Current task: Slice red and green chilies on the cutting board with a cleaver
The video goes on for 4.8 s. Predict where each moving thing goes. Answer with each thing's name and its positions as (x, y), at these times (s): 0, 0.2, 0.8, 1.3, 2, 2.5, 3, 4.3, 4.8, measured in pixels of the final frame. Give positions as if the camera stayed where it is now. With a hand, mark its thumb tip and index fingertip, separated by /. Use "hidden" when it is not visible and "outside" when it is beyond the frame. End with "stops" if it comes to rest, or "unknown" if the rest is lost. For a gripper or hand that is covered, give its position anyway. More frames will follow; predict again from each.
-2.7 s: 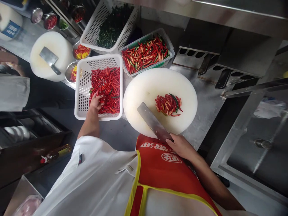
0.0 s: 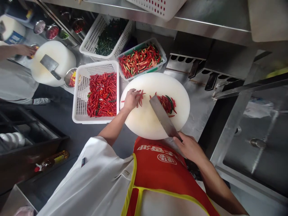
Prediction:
steel cleaver with black handle: (164, 118) (161, 123) (163, 124) (162, 127) (167, 123) (168, 120) (165, 125) (170, 124) (164, 126)
left hand: (138, 96)/(140, 95) (139, 94)/(140, 93) (148, 120)/(151, 120) (149, 121)/(150, 121) (145, 113)/(147, 113) (142, 100)/(143, 102) (153, 119)/(153, 120) (145, 111)/(145, 113) (150, 120)/(151, 119)
right hand: (174, 137)/(174, 140) (172, 139)/(172, 142) (173, 142)/(173, 142) (175, 144)/(177, 148) (178, 143)/(180, 148) (177, 140)/(178, 144) (177, 142)/(178, 147) (180, 142)/(182, 148) (174, 141)/(176, 145)

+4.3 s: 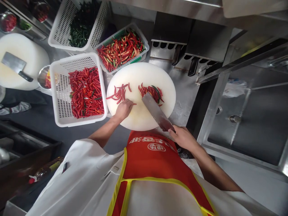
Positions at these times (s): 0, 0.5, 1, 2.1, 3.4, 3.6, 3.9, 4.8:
steel cleaver with black handle: (158, 114) (153, 116) (150, 118) (154, 119) (150, 116) (153, 119) (139, 109) (151, 107)
left hand: (133, 104)/(134, 106) (139, 112)/(141, 112) (130, 92)/(133, 91) (138, 113)/(140, 113) (138, 115)/(140, 114) (138, 115)/(140, 115) (137, 115)/(139, 115) (128, 102)/(130, 101)
right hand: (169, 129)/(171, 135) (163, 129)/(165, 133) (164, 132)/(166, 136) (164, 131)/(167, 136) (164, 130)/(166, 134) (167, 132)/(171, 137) (155, 123)/(157, 127) (162, 121)/(165, 125)

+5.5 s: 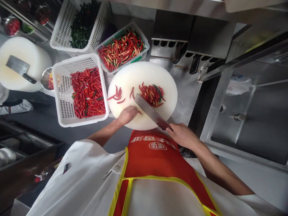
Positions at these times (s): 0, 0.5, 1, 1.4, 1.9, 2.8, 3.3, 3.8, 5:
steel cleaver with black handle: (153, 113) (150, 115) (155, 115) (149, 120) (152, 113) (149, 112) (152, 108) (143, 107) (152, 113)
left hand: (138, 113)/(139, 112) (137, 113)/(139, 112) (135, 109)/(137, 108) (131, 93)/(133, 92) (139, 112)/(141, 111) (125, 92)/(125, 93) (137, 110)/(140, 110) (138, 112)/(140, 111) (137, 110)/(140, 109)
right hand: (167, 127)/(169, 132) (163, 127)/(165, 130) (168, 127)/(171, 132) (164, 131)/(167, 137) (165, 127)/(167, 131) (164, 127)/(166, 131) (164, 124)/(166, 128) (156, 121)/(158, 124) (163, 125)/(165, 130)

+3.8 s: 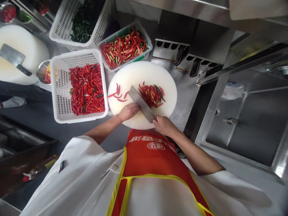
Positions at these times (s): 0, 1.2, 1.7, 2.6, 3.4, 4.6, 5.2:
steel cleaver with black handle: (144, 106) (152, 112) (146, 108) (144, 113) (147, 106) (152, 108) (156, 115)
left hand: (139, 111)/(140, 110) (137, 108)/(140, 108) (124, 102)/(127, 100) (133, 113)/(136, 112) (125, 102)/(128, 101) (140, 108)/(142, 109) (140, 110)/(142, 111)
right hand: (156, 121)/(158, 124) (162, 125)/(164, 129) (159, 123)/(160, 127) (159, 126)/(161, 129) (159, 120)/(161, 125) (163, 127)/(162, 123) (168, 131)/(169, 132)

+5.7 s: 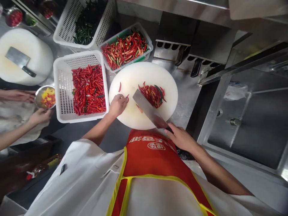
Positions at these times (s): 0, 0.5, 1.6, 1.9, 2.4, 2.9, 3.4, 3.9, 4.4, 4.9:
steel cleaver with black handle: (151, 110) (151, 113) (146, 106) (149, 113) (151, 113) (148, 113) (146, 118) (150, 110) (148, 111) (173, 99)
left hand: (127, 103)/(129, 103) (131, 106)/(134, 106) unknown
right hand: (165, 130)/(165, 130) (165, 131)/(163, 129) (158, 125)/(159, 124) (164, 132)/(164, 132) (165, 132)/(164, 132) (162, 127)/(162, 127) (163, 133)/(162, 134) (164, 128)/(163, 127) (162, 125)/(162, 124) (176, 116)/(178, 118)

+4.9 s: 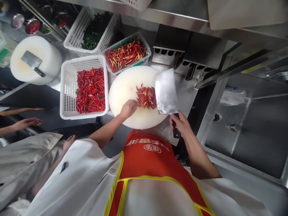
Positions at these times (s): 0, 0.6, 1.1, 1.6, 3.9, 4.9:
steel cleaver with black handle: (168, 99) (162, 107) (150, 101) (131, 55) hidden (139, 106)
pile of sliced red and green chilies: (147, 97) (152, 94) (141, 80) (130, 40) hidden hidden
small bunch of red chili slivers: hidden hidden (139, 112) (139, 112) (139, 112) (138, 105)
left hand: (136, 106)/(138, 106) (157, 95)/(148, 87) (146, 82)/(140, 76) (138, 45)/(135, 40) unknown
right hand: (170, 115)/(173, 117) (164, 120)/(166, 122) (151, 113)/(154, 113) (128, 63)/(133, 64) unknown

